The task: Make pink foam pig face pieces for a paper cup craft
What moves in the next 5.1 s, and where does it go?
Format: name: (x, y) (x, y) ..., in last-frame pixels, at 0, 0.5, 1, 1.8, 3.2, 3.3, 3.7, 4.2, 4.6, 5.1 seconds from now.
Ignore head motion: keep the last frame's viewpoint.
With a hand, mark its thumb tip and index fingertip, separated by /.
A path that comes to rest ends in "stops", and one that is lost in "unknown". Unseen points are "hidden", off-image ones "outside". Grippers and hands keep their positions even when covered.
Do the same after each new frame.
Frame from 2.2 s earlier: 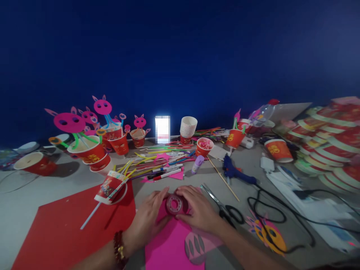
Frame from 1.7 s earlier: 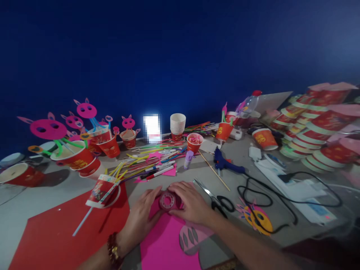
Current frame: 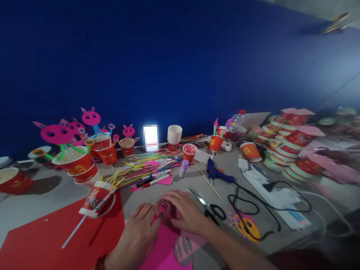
black and clear pen: (151, 183) (151, 183) (151, 183) (143, 179) (170, 189) (171, 192) (172, 208) (170, 217) stops
left hand: (150, 225)/(167, 211) (150, 224)/(166, 212) (151, 226)/(165, 213) (158, 228)/(167, 214) (159, 229)/(165, 215) (161, 228)/(166, 215) (162, 227)/(165, 213) (162, 222)/(165, 212) stops
right hand: (168, 222)/(162, 201) (207, 186)/(203, 189) (156, 184)/(153, 186) (147, 182)/(143, 181) (164, 191)/(165, 194) unknown

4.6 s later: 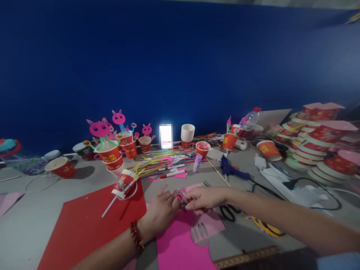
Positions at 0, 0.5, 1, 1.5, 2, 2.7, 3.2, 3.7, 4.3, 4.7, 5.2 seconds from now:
black and clear pen: (184, 205) (185, 204) (186, 198) (186, 200) (191, 178) (197, 180) (194, 182) (200, 193) (200, 209) (190, 213) (201, 210)
pen cap: hidden hidden hidden (180, 197) (188, 176) (190, 178) stops
left hand: (179, 208)/(180, 201) (180, 209)/(180, 203) (180, 208)/(179, 202) (184, 215)/(180, 202) (177, 210)/(182, 202) (176, 208)/(182, 199) (175, 207)/(181, 200) (173, 207)/(181, 200) stops
right hand: (183, 212)/(188, 211) (187, 207)/(192, 212) (198, 194)/(196, 195) (180, 206)/(181, 205) (191, 182)/(184, 174) (190, 178)/(186, 183) (187, 182)/(183, 188) (191, 190)/(187, 195) (188, 206)/(184, 211) (180, 210)/(174, 210) (190, 206)/(188, 212)

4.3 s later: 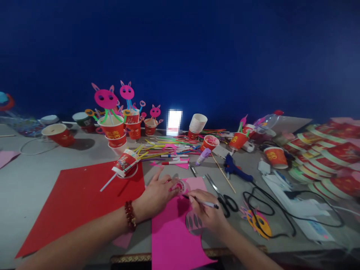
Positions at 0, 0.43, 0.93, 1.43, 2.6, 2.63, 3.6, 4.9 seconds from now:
black and clear pen: (202, 202) (191, 204) (202, 202) (195, 196) (175, 168) (173, 169) (164, 175) (196, 171)
left hand: (172, 193)/(181, 191) (173, 191)/(181, 189) (173, 192)/(181, 192) (174, 192)/(182, 190) (181, 215)/(187, 198) (181, 216)/(187, 198) unknown
right hand: (190, 197)/(185, 200) (180, 198)/(174, 198) (191, 197)/(187, 202) (190, 190)/(181, 181) (171, 178)/(169, 183) (170, 179)/(169, 184) (167, 185)/(169, 189) (188, 174)/(186, 178)

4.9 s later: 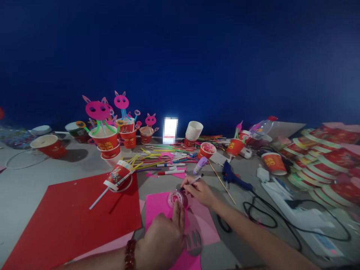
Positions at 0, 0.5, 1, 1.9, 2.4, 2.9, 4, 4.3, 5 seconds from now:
clear tape roll: (176, 199) (175, 199) (177, 195) (172, 182) (166, 173) stops
black and clear pen: (193, 181) (204, 201) (195, 207) (197, 207) (197, 206) (221, 188) (225, 186) stops
bright pink foam sheet: (159, 211) (159, 211) (159, 211) (159, 211) (159, 211) (159, 211) (165, 224) (166, 208) (164, 219)
black-handled scissors: (222, 220) (222, 220) (222, 220) (222, 220) (222, 220) (222, 220) (222, 220) (222, 220) (223, 211)
left hand: (181, 234)/(186, 217) (175, 232)/(180, 217) (174, 202)/(180, 200) (168, 187)/(173, 182) (175, 206)/(170, 191) (170, 208)/(168, 193) (168, 182)/(167, 176) (167, 183)/(171, 180) (166, 203)/(164, 201)
right hand: (185, 186)/(183, 190) (194, 197)/(190, 202) (190, 201)/(180, 191) (192, 202)/(183, 191) (193, 203)/(184, 190) (224, 189)/(208, 179) (188, 200)/(185, 192) (193, 191)/(191, 185) (228, 220)/(231, 218)

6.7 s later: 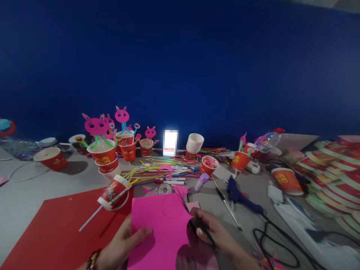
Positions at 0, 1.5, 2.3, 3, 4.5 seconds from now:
bright pink foam sheet: (159, 234) (160, 232) (156, 231) (155, 232) (151, 238)
black-handled scissors: (192, 217) (190, 216) (190, 217) (193, 217) (202, 213)
left hand: (150, 227)/(154, 218) (149, 226)/(153, 215) (149, 224)/(155, 210) (147, 226)/(153, 216) (149, 229)/(154, 217)
right hand: (198, 231)/(196, 227) (194, 226)/(197, 228) (194, 227)/(201, 226) (195, 232)/(206, 226) (202, 222)/(212, 220)

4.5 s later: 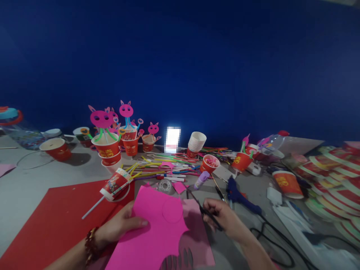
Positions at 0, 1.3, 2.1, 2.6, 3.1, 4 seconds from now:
bright pink foam sheet: (151, 229) (163, 248) (162, 226) (153, 213) (141, 196) (136, 194)
black-handled scissors: (201, 209) (199, 208) (211, 204) (206, 208) (196, 204) (188, 214)
left hand: (149, 221)/(155, 210) (157, 219)/(159, 214) (144, 204)/(153, 198) unknown
right hand: (201, 218)/(210, 217) (189, 218)/(192, 203) (199, 211)/(202, 197) (190, 215)/(201, 219) (191, 212)/(192, 208) (187, 218)/(187, 223)

